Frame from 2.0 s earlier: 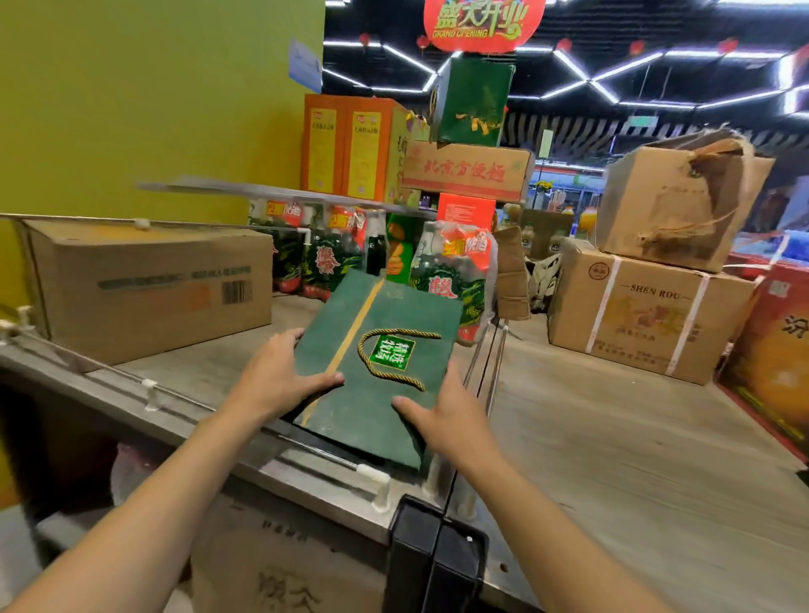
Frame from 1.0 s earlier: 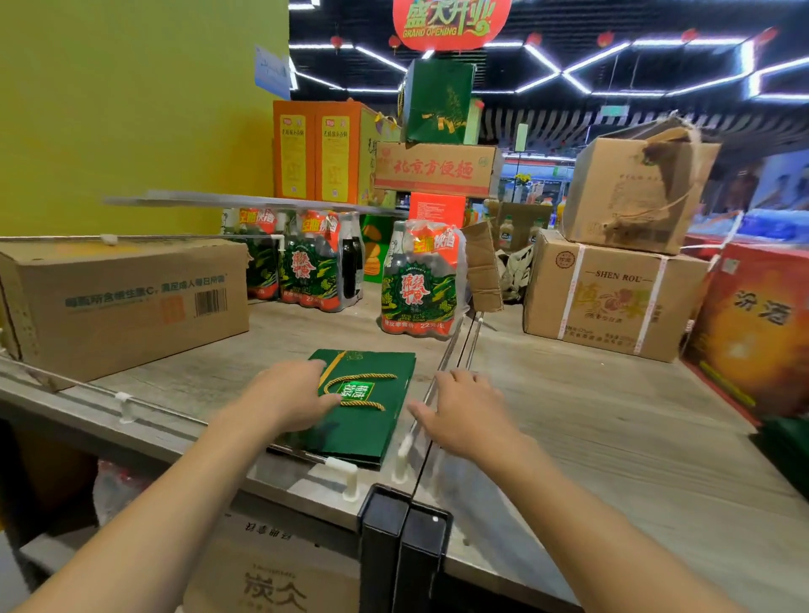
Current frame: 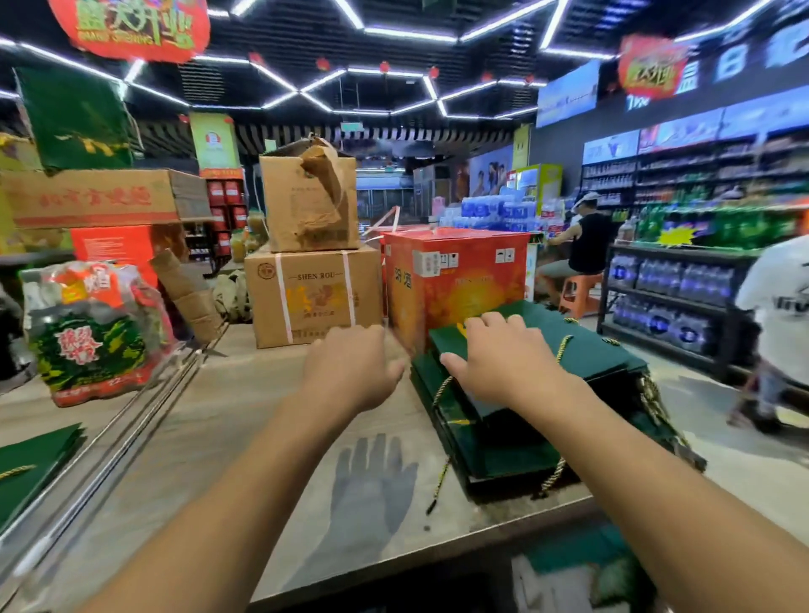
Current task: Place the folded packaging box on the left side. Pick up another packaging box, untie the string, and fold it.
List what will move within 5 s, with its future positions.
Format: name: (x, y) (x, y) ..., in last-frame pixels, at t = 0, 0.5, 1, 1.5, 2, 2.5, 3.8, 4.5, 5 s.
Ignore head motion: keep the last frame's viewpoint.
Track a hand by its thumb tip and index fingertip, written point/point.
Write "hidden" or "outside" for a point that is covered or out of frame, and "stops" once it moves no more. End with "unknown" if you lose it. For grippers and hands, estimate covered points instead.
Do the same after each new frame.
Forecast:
green and white gift bag with gold rope handles: (544, 354) (506, 357) (504, 353) (403, 324) (305, 386) (325, 380) (272, 399) (240, 472) (235, 471)
left hand: (407, 359)/(381, 340) (499, 368)/(453, 376) (485, 395)/(467, 385) (379, 355)/(354, 344) (262, 420)/(233, 405) (282, 414)/(256, 403) (214, 437)/(190, 418) (172, 501)/(137, 484) (278, 491)/(289, 455)
right hand: (441, 350)/(470, 331) (563, 349)/(598, 342) (558, 366)/(594, 357) (444, 372)/(476, 344) (325, 440)/(364, 404) (357, 398)/(387, 408) (330, 359)/(321, 350) (293, 462)/(304, 443) (298, 502)/(307, 509)

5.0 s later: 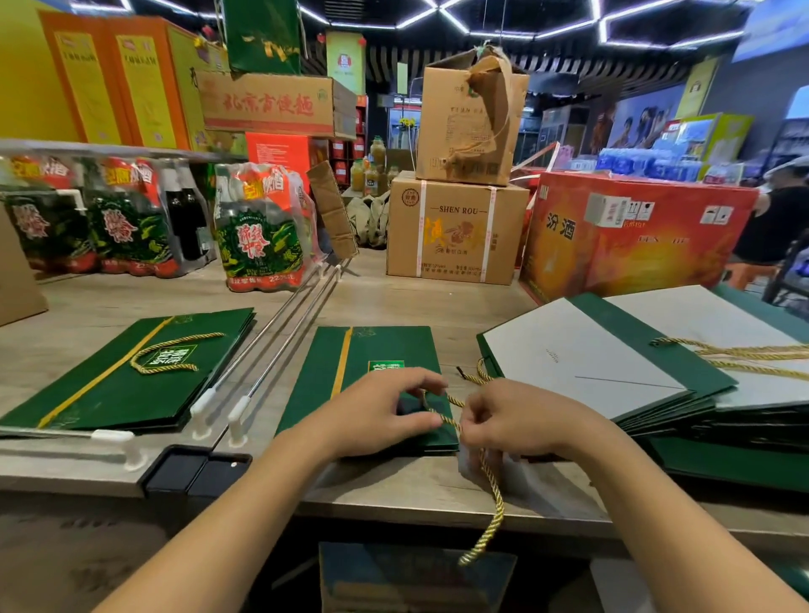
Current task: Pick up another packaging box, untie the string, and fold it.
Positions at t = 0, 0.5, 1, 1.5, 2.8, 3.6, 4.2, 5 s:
green and white gift bag with gold rope handles: (370, 383) (373, 385) (376, 386) (380, 386) (384, 397) (387, 389) (392, 383) (394, 375)
left hand: (441, 416)/(450, 384) (411, 379)/(411, 361) (401, 343)/(404, 347) (428, 310)/(427, 319) (415, 332)/(417, 333) (423, 332)/(419, 332) (417, 320)/(415, 321) (414, 319)/(409, 325)
right hand: (458, 432)/(466, 442) (475, 361)/(469, 368) (450, 342)/(449, 344) (425, 302)/(429, 316) (431, 337)/(429, 342) (434, 330)/(418, 327) (420, 319)/(408, 311) (439, 322)/(433, 334)

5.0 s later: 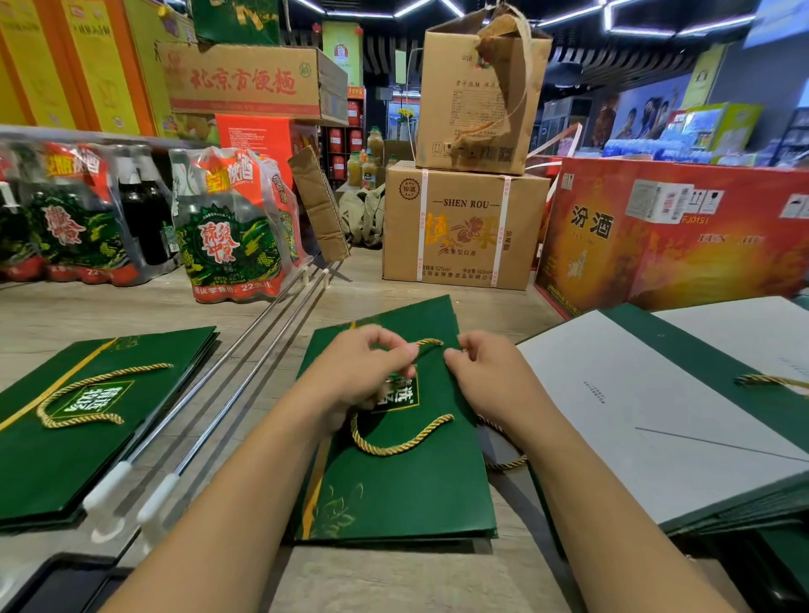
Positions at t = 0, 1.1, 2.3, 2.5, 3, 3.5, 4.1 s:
green and white gift bag with gold rope handles: (389, 423) (373, 443) (408, 290) (411, 354) (381, 430) (392, 441) (395, 440)
left hand: (416, 348)/(408, 355) (372, 317)/(377, 335) (269, 261)/(311, 278) (309, 291)/(332, 322) (359, 405)/(330, 378) (410, 367)/(406, 393) (440, 398)/(442, 397)
right hand: (448, 350)/(441, 365) (443, 357)/(445, 372) (510, 317)/(488, 323) (507, 316)/(482, 338) (442, 401)/(455, 405) (435, 392)/(456, 413) (436, 371)/(435, 387)

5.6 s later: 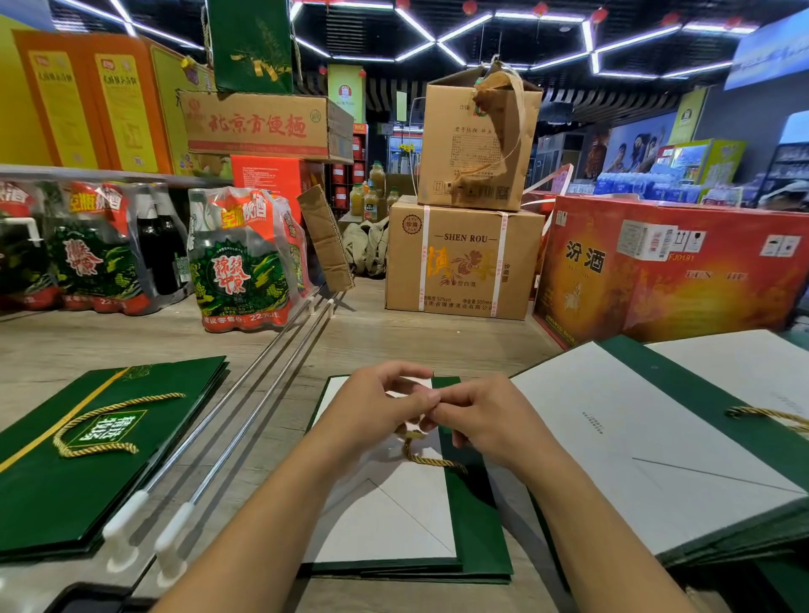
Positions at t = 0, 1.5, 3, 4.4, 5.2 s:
green and white gift bag with gold rope handles: (402, 470) (388, 475) (375, 481) (377, 478) (403, 466)
left hand: (438, 391)/(435, 375) (421, 390)/(426, 397) (414, 391)/(421, 397) (424, 380)/(429, 379) (398, 349)/(396, 359)
right hand: (428, 400)/(419, 413) (458, 402)/(455, 420) (452, 407)/(437, 413) (431, 394)/(421, 386) (456, 392)/(439, 401)

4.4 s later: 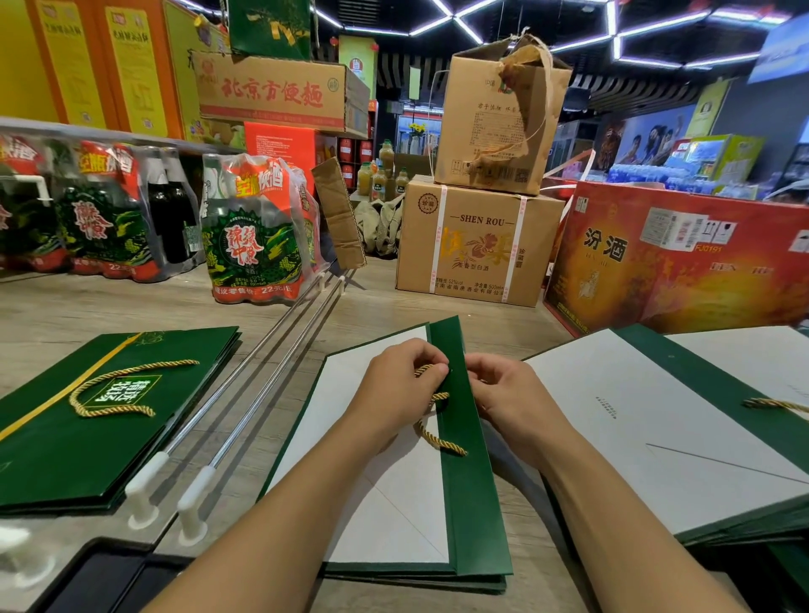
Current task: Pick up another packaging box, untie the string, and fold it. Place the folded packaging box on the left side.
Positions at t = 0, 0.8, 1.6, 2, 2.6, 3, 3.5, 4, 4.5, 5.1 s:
green and white gift bag with gold rope handles: (392, 452) (416, 443) (415, 439) (402, 437) (405, 416) (418, 403) (385, 330) (223, 321) (196, 356) (192, 376)
left hand: (443, 358)/(447, 358) (418, 326)/(416, 336) (382, 388)/(397, 386) (404, 421)/(382, 387) (378, 452)/(303, 430) (393, 469)/(307, 440) (320, 401)/(256, 362) (34, 382)/outside (3, 415)/outside outside
right hand: (449, 373)/(439, 365) (473, 372)/(456, 380) (458, 379)/(464, 368) (420, 419)/(427, 383) (476, 420)/(495, 435) (477, 458)/(485, 450) (442, 390)/(451, 386) (147, 392)/(185, 382) (80, 421)/(150, 407) (83, 425)/(181, 388)

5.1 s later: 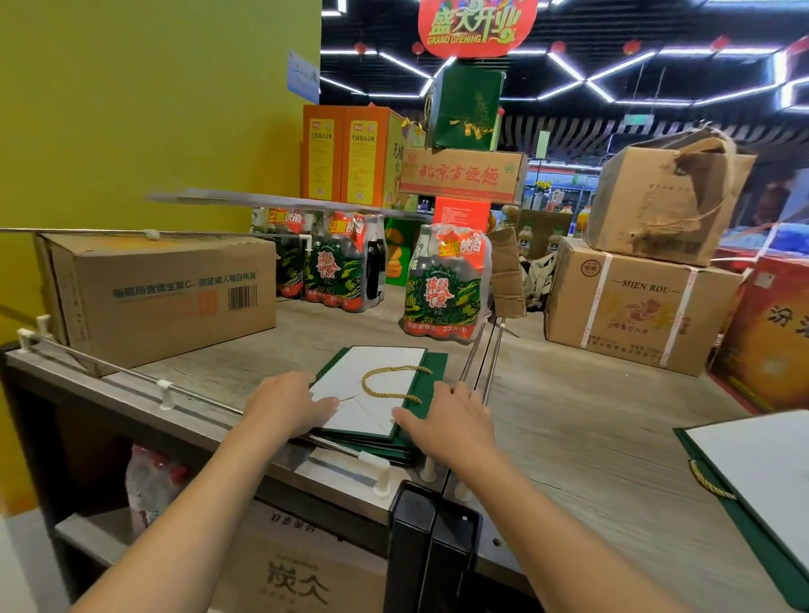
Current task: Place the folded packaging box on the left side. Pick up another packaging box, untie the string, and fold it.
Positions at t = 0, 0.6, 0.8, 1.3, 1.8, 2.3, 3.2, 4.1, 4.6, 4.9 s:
green and white gift bag with gold rope handles: (765, 480) (765, 480) (765, 480) outside outside outside (657, 371) (591, 463) (604, 468) (581, 462)
left hand: (335, 398)/(316, 391) (529, 412)/(509, 398) (642, 436)/(608, 403) outside/(767, 490) outside/(786, 487) outside (597, 377)/(558, 344) (536, 439)/(495, 414) (660, 442)/(676, 442) (613, 433)/(632, 414)
right hand: (394, 406)/(432, 394) (591, 414)/(610, 391) (697, 437)/(720, 417) outside outside outside (702, 402)/(734, 382) (717, 444)/(717, 451) (664, 426)/(676, 419) (681, 424)/(682, 428)

